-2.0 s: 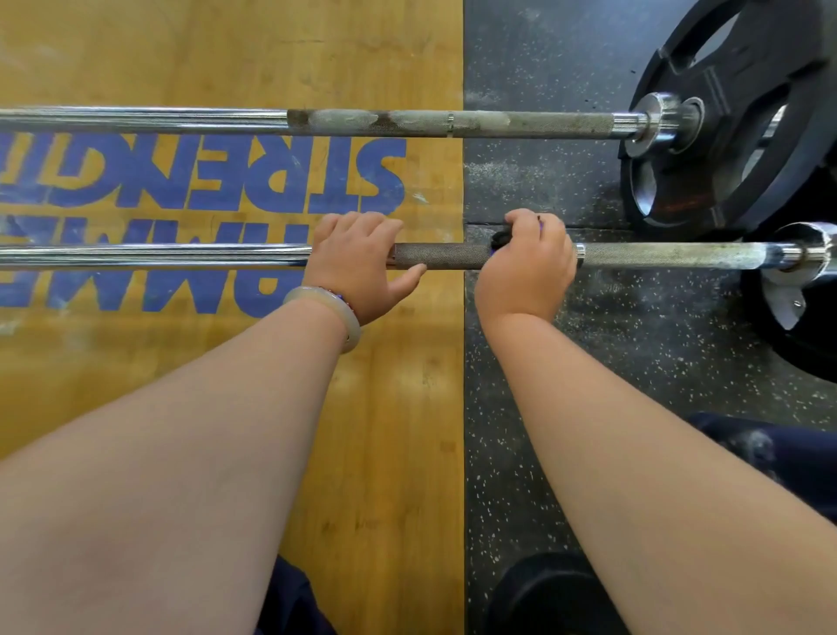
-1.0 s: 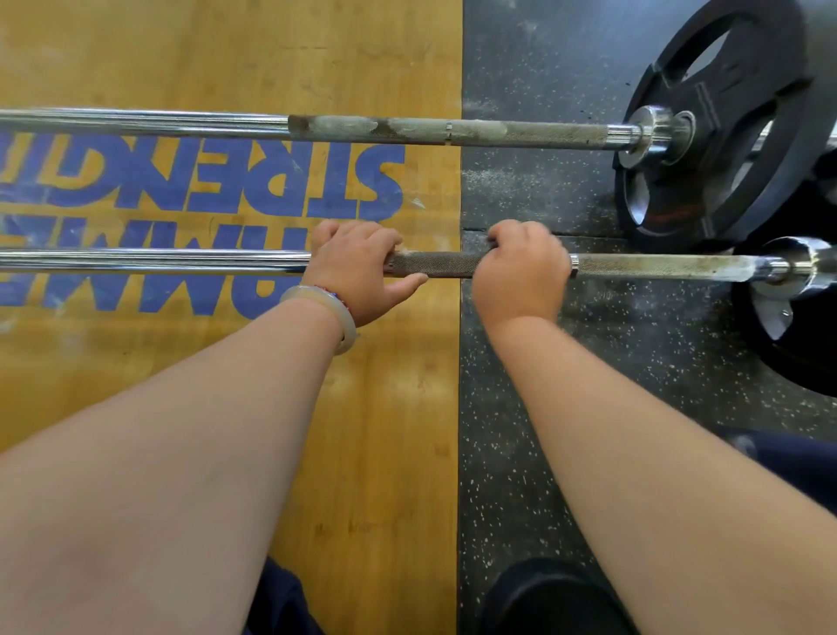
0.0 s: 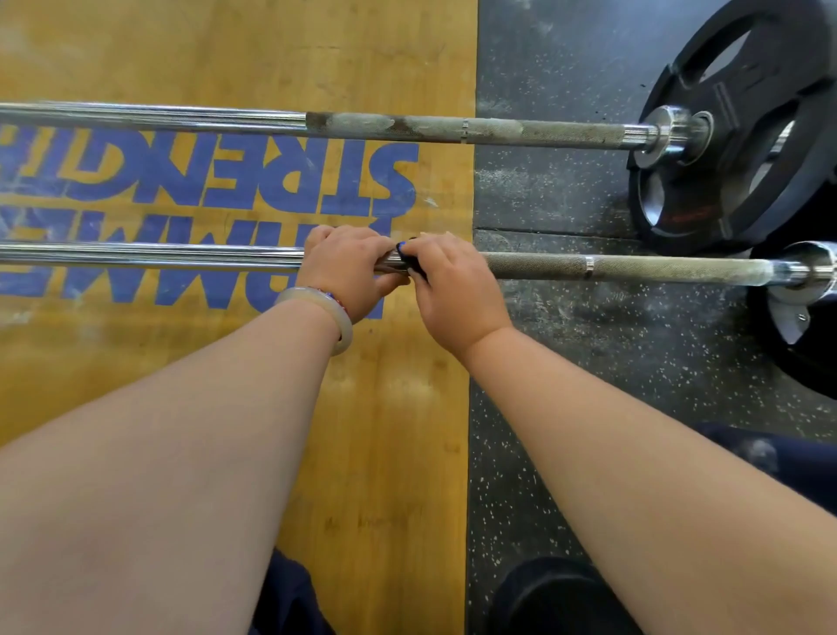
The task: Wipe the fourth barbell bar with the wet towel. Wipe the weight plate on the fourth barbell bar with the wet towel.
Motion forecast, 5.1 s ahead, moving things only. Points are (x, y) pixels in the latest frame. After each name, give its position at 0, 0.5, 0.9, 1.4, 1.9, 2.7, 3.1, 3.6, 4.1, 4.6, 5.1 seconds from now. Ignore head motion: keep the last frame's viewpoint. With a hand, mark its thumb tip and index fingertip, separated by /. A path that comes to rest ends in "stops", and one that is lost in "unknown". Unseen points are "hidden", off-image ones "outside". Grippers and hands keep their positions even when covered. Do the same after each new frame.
blue towel with black trim: (411, 258) (417, 254) (427, 253) (416, 254) (441, 262) (431, 250) (439, 249) (427, 255) (424, 247) (491, 242) (710, 105)
left hand: (410, 259)/(397, 258) (410, 258)/(397, 258) (408, 257)/(398, 254) (403, 249)/(393, 260) (409, 258)/(399, 245) (409, 255)/(397, 255) (408, 256)/(395, 257) (407, 250)/(391, 257) (411, 254)/(399, 246) (434, 261)/(408, 230) (643, 149)/(627, 138)
right hand: (419, 272)/(408, 260) (443, 269)/(423, 259) (446, 279)/(430, 267) (431, 288)/(410, 271) (457, 274)/(446, 249) (461, 280)/(434, 256) (469, 282)/(439, 260) (453, 292)/(421, 265) (451, 282)/(423, 253) (505, 269)/(497, 235) (738, 156)/(716, 100)

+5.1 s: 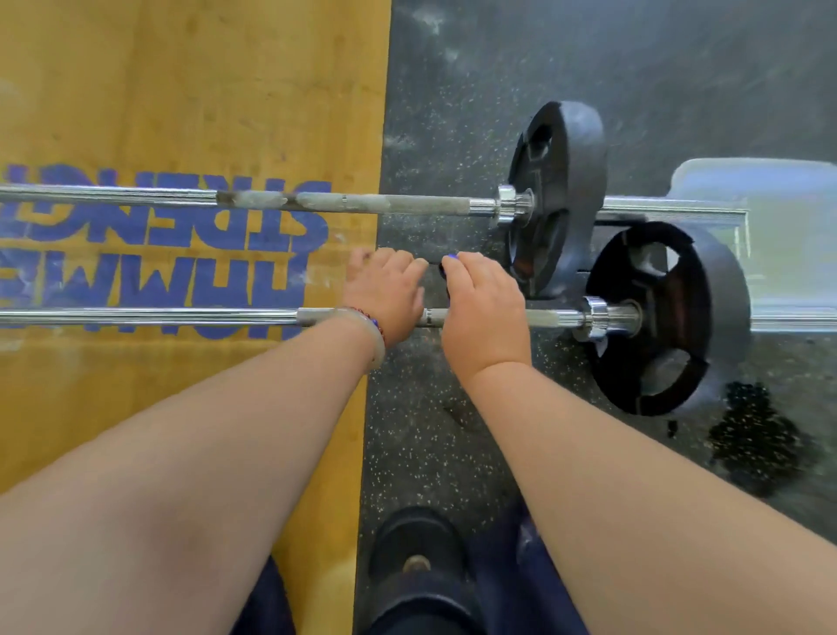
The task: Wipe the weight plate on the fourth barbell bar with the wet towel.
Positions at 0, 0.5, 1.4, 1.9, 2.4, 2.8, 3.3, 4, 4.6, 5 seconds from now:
blue towel with black trim: (447, 263) (716, 154) (745, 106) (724, 169) (676, 191) (675, 155) (639, 153) (650, 167) (660, 179) (660, 188)
left hand: (419, 278)/(422, 259) (659, 157)/(648, 153) (728, 103)/(714, 86) (673, 163)/(650, 163) (642, 181)/(627, 198) (632, 156)/(612, 162) (629, 151)/(608, 159) (630, 157)/(611, 161) (629, 162)/(612, 163) (630, 164)/(620, 155)
right hand: (460, 298)/(453, 258) (721, 227)/(721, 173) (745, 161)/(744, 119) (745, 198)/(725, 168) (675, 201)/(676, 191) (673, 164)/(673, 160) (653, 149)/(644, 162) (690, 144)/(678, 159) (674, 154)/(664, 166) (671, 161)/(661, 167)

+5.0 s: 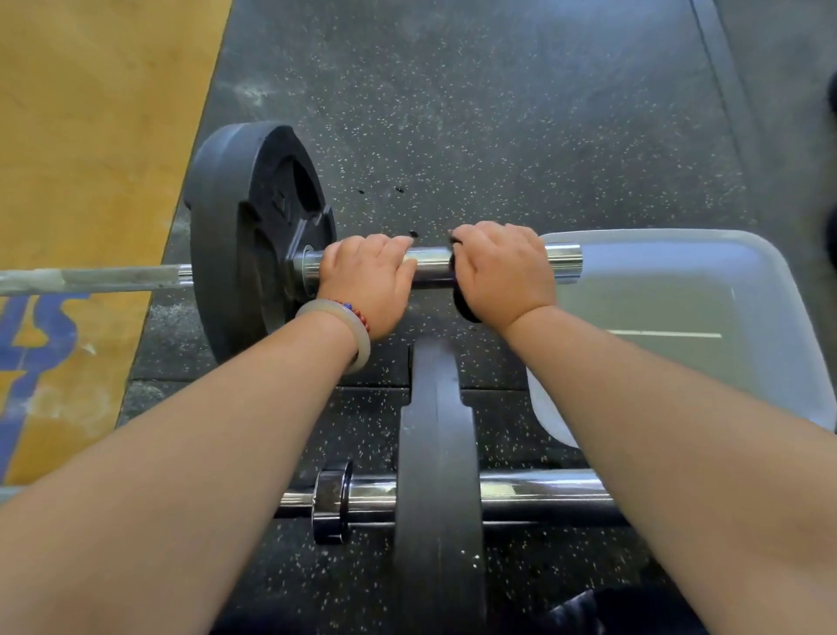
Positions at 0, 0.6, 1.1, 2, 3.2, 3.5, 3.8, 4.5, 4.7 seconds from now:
blue towel with black trim: (462, 281) (445, 261) (447, 264) (435, 263) (428, 268) (458, 258) (497, 249) (456, 250) (480, 238)
left hand: (404, 250)/(406, 236) (429, 237)/(439, 208) (446, 262)/(433, 262) (440, 276)/(424, 255) (416, 253)/(413, 193) (409, 274)/(406, 225) (415, 282)/(402, 226) (393, 280)/(393, 258) (397, 279)/(399, 245)
right hand: (462, 244)/(463, 251) (498, 247)/(496, 244) (498, 257)/(498, 248) (492, 262)/(495, 248) (436, 263)/(433, 228) (488, 250)/(481, 230) (500, 233)/(504, 240) (463, 269)/(452, 233) (486, 244)/(495, 211)

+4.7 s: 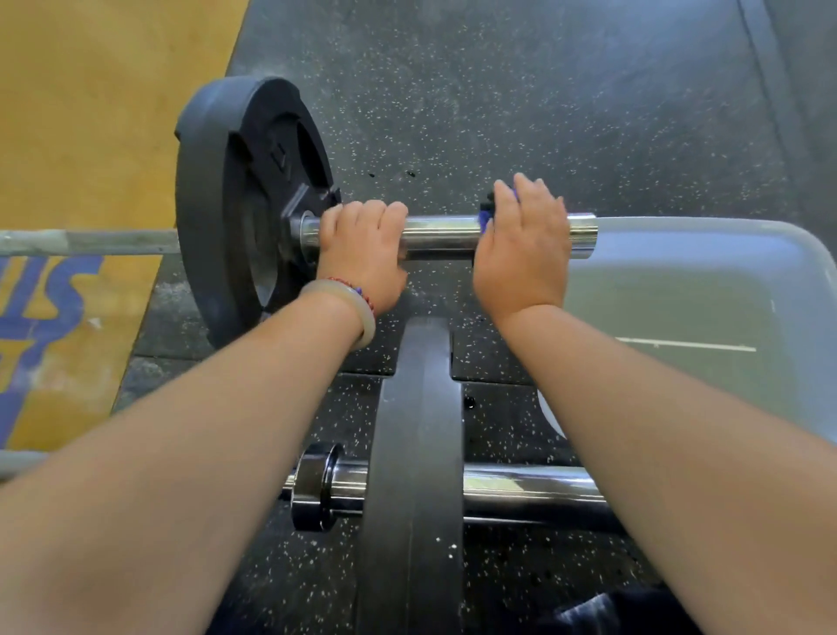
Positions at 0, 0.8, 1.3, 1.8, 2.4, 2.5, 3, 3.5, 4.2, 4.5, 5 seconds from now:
blue towel with black trim: (488, 215) (454, 214) (439, 218) (438, 219) (457, 230) (457, 234) (412, 211) (415, 234) (401, 257) (447, 260) (523, 226)
left hand: (399, 257)/(402, 221) (399, 252)/(396, 209) (386, 234)/(390, 211) (394, 239)/(389, 218) (464, 216)/(465, 167) (477, 223)/(466, 179) (413, 226)/(412, 199) (397, 190)/(388, 203) (390, 223)/(386, 242) (456, 219)/(460, 217) (496, 219)/(502, 216)
right hand: (495, 220)/(505, 186) (464, 253)/(448, 207) (461, 268)/(430, 222) (455, 255)/(433, 209) (459, 231)/(465, 184) (477, 234)/(488, 196) (483, 264)/(491, 192) (494, 266)/(493, 195) (487, 276)/(487, 234) (465, 285)/(491, 215) (529, 239)/(536, 216)

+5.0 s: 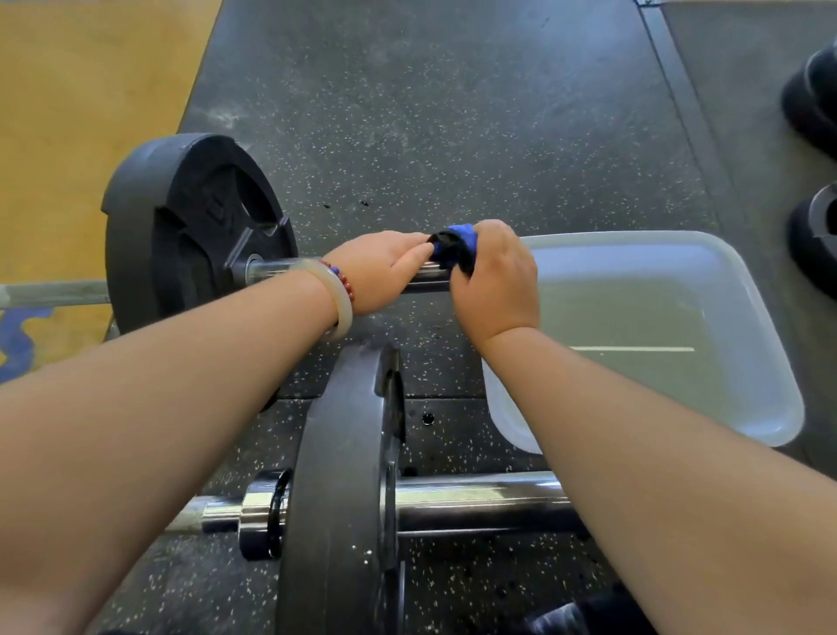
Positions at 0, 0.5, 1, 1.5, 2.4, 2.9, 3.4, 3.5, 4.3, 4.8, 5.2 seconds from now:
blue towel with black trim: (456, 247) (485, 249) (501, 268) (497, 306) (155, 27) hidden outside outside outside (112, 247) (164, 258)
left hand: (428, 243)/(438, 240) (440, 265)/(450, 225) (443, 262)/(460, 221) (443, 263)/(460, 223) (136, 188)/(189, 123) outside outside outside outside (90, 259)/(110, 224) (141, 272)/(169, 241)
right hand: (462, 260)/(468, 238) (516, 220)/(517, 211) (540, 243)/(518, 251) (533, 243)/(509, 267) (152, 45)/(195, 26) unknown

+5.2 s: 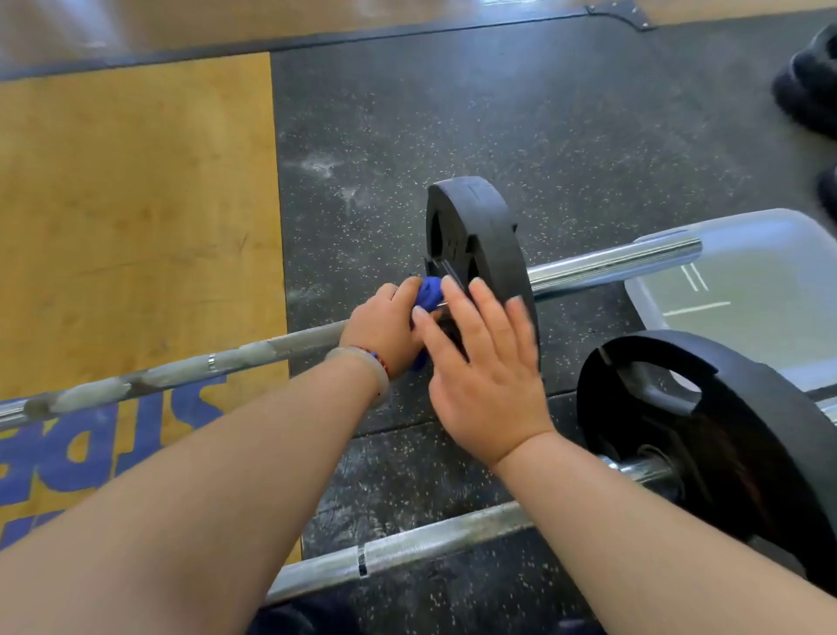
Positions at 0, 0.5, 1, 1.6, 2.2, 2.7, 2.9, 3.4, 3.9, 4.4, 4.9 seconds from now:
blue towel with black trim: (428, 296) (438, 324) (446, 342) (427, 339) (464, 343) (468, 367) (473, 360) (464, 370) (468, 385) (470, 376) (454, 365)
left hand: (420, 310)/(419, 281) (442, 342)/(426, 304) (442, 358)/(434, 326) (415, 352)/(415, 319) (464, 342)/(453, 316) (465, 360)/(457, 325) (468, 368)/(455, 323) (452, 334)/(450, 347) (461, 337)/(453, 350) (461, 382)/(453, 323) (462, 365)/(414, 332)
right hand: (449, 353)/(428, 300) (511, 396)/(486, 334) (491, 351)/(522, 269) (499, 373)/(523, 306) stops

